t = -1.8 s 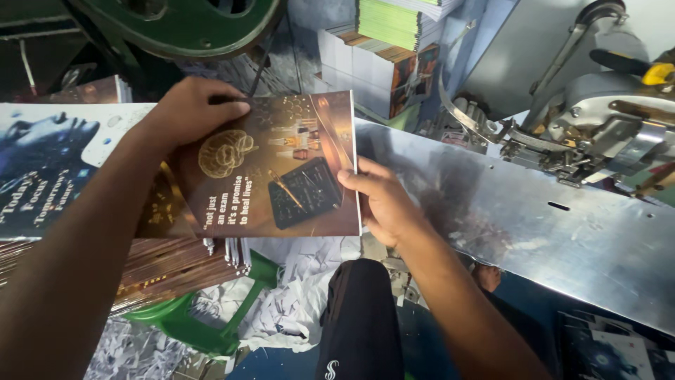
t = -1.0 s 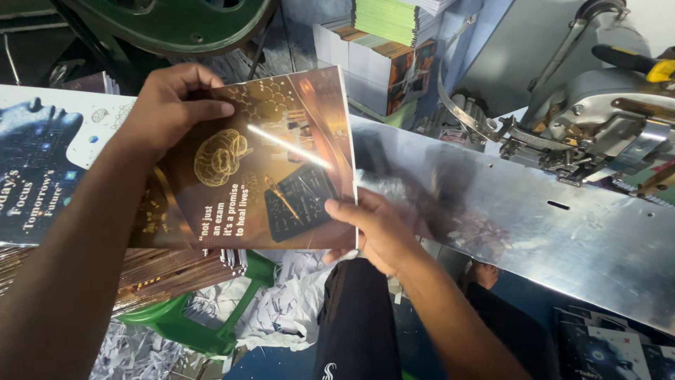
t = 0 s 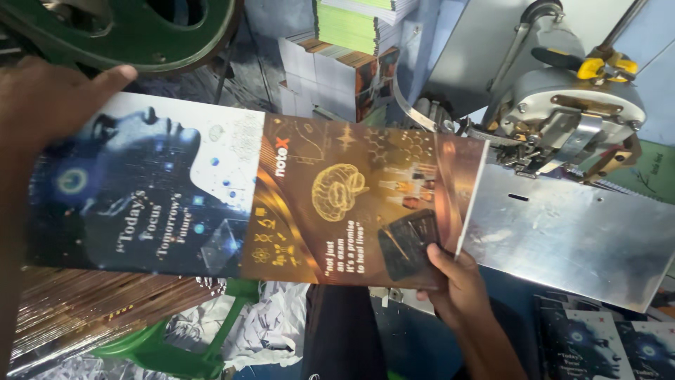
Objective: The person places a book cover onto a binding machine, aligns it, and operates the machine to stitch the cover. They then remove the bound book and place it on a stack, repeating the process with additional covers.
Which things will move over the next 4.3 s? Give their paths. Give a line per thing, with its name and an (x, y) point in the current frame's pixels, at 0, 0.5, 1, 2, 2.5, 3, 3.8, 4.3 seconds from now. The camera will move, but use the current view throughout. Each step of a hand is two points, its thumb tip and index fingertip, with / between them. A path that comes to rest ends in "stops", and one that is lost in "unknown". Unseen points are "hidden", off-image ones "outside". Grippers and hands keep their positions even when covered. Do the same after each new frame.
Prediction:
blue and brown glossy-covered notebook: (253, 195) (324, 191) (360, 191) (286, 184) (210, 108) (243, 123) (306, 161) (333, 171)
left hand: (127, 75)/(96, 99) (114, 99)/(127, 117) (129, 138)/(149, 98) (113, 72)/(120, 39) (115, 69)/(120, 43) (132, 65)/(136, 41) (189, 102)/(195, 73) (227, 114)/(233, 95)
right hand: (434, 249)/(422, 247) (497, 267)/(480, 272) (528, 278)/(521, 283) (491, 276)/(484, 285) (414, 215)/(402, 200) (414, 170)/(407, 180) (443, 160)/(451, 176) (481, 171)/(493, 195)

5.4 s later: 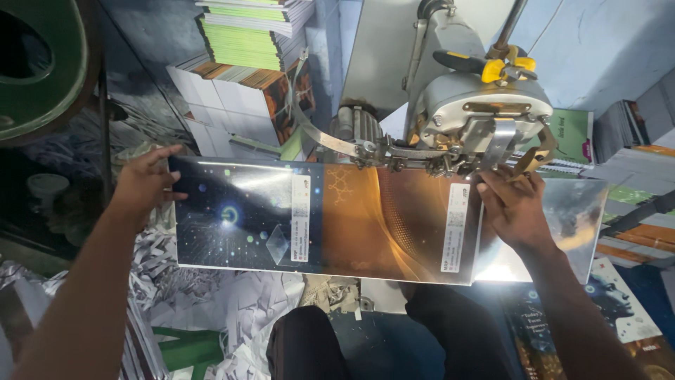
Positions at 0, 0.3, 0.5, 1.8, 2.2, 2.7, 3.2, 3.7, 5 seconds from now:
blue and brown glossy-covered notebook: (323, 220) (319, 223) (318, 224) (320, 226) (320, 226) (351, 227) (370, 227) (377, 228) (422, 227)
left hand: (176, 177)/(180, 149) (167, 170)/(173, 159) (166, 167)/(171, 161) (173, 169)/(177, 162) (174, 169)/(176, 162) (204, 172)/(207, 164) (225, 175)/(226, 167) (230, 173)/(230, 164) (275, 175)/(268, 173)
right hand: (480, 189)/(481, 171) (477, 194)/(476, 174) (475, 194)/(476, 175) (476, 195)/(475, 175) (477, 195)/(476, 173) (509, 199)/(507, 186) (530, 194)/(528, 176) (531, 193)/(535, 174) (487, 193)/(508, 169)

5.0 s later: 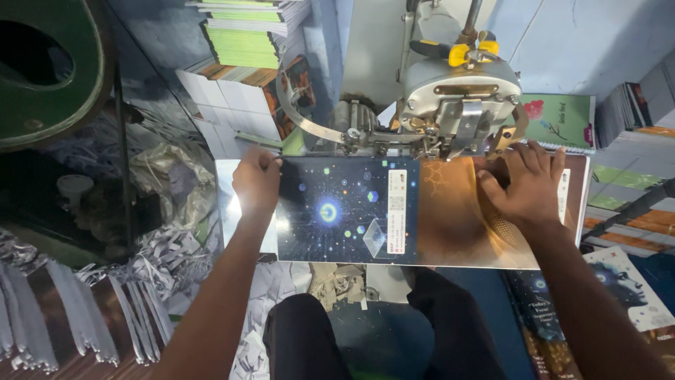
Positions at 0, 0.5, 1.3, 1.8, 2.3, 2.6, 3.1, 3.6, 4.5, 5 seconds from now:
blue and brown glossy-covered notebook: (419, 211) (449, 212) (465, 216) (494, 218) (507, 217) (518, 217) (544, 218) (569, 220) (572, 224) (577, 228)
left hand: (278, 163)/(271, 161) (301, 182)/(306, 175) (317, 188)/(319, 172) (342, 195)/(351, 177) (355, 194)/(366, 174) (366, 192)/(377, 174) (391, 198)/(402, 178) (409, 200)/(422, 181) (406, 209)/(418, 183) (413, 212)/(407, 176)
right hand: (483, 178)/(504, 154) (466, 187)/(474, 152) (467, 188)/(481, 161) (478, 195)/(482, 162) (494, 192)/(499, 160) (480, 182)/(494, 160) (467, 195)/(475, 160) (487, 196)/(497, 163) (548, 207)/(535, 158) (588, 198)/(577, 164)

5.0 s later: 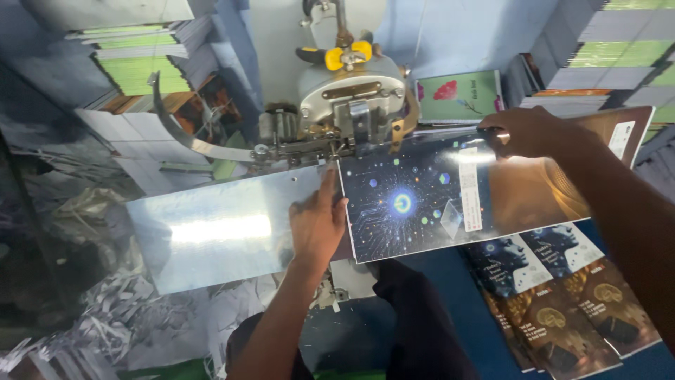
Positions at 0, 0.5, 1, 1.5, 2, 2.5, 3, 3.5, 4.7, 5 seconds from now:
blue and brown glossy-covered notebook: (493, 185) (548, 194) outside outside (562, 288) (559, 291) (433, 265) stops
left hand: (344, 202)/(329, 168) (344, 208)/(329, 175) (348, 209)/(333, 176) (345, 211)/(329, 177) (345, 214)/(330, 179) (346, 215)/(332, 179) (345, 216)/(330, 180) (343, 218)/(330, 182) (250, 225)/(245, 219) (208, 228)/(203, 215)
right hand: (500, 155)/(485, 126) (565, 176)/(563, 168) outside outside (537, 301)/(537, 291) (577, 272)/(578, 273) (557, 219)/(573, 226) (489, 179)/(489, 176) (281, 200)/(272, 166) (254, 198)/(259, 152)

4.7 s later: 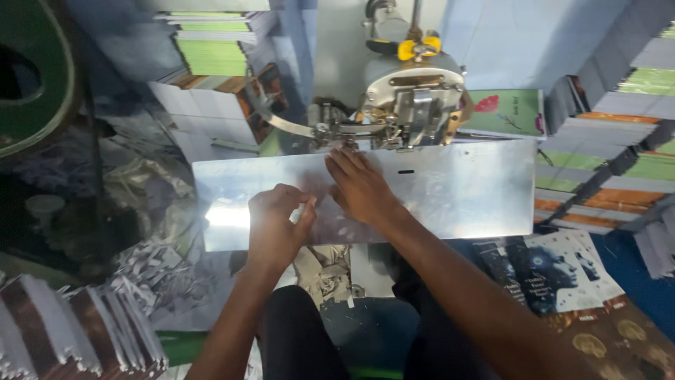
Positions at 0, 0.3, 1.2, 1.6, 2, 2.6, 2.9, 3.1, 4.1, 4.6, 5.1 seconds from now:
left hand: (311, 207)/(307, 200) (278, 202)/(275, 190) outside outside outside outside (57, 297)/(31, 279) (89, 292)/(73, 261) (19, 194)/(21, 195) (23, 201)/(14, 190) (21, 199)/(16, 194)
right hand: (333, 192)/(330, 159) (307, 186)/(318, 144) (306, 185)/(313, 142) (309, 186)/(314, 146) (309, 185)/(316, 146) (290, 177)/(299, 153) (189, 222)/(190, 208) (130, 232)/(125, 250) (168, 220)/(162, 224) (176, 228)/(170, 232) (174, 250)/(173, 246)

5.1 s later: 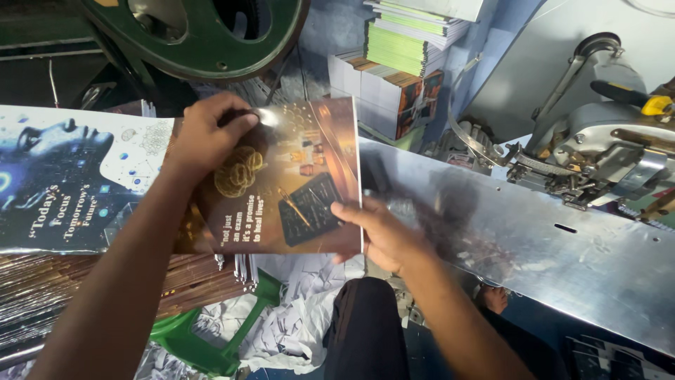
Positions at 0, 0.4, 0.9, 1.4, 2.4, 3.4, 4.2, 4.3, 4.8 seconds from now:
blue and brown glossy-covered notebook: (163, 185) (191, 193) (290, 197) (337, 170) (346, 199) (291, 108) (342, 151) (348, 157) (366, 168)
left hand: (252, 119)/(248, 114) (294, 134)/(282, 126) (198, 92)/(171, 54) (117, 88)/(144, 98) (158, 75)/(172, 66) (150, 25)/(162, 17) (215, 69)/(228, 65) (224, 85)/(228, 79) (258, 115)/(266, 109)
right hand: (338, 205)/(329, 201) (381, 227)/(369, 224) (452, 254)/(436, 256) (479, 287)/(473, 256) (526, 277)/(506, 299) (452, 208)/(452, 223) (468, 186)/(464, 197) (472, 187)/(470, 199) (493, 192)/(491, 208)

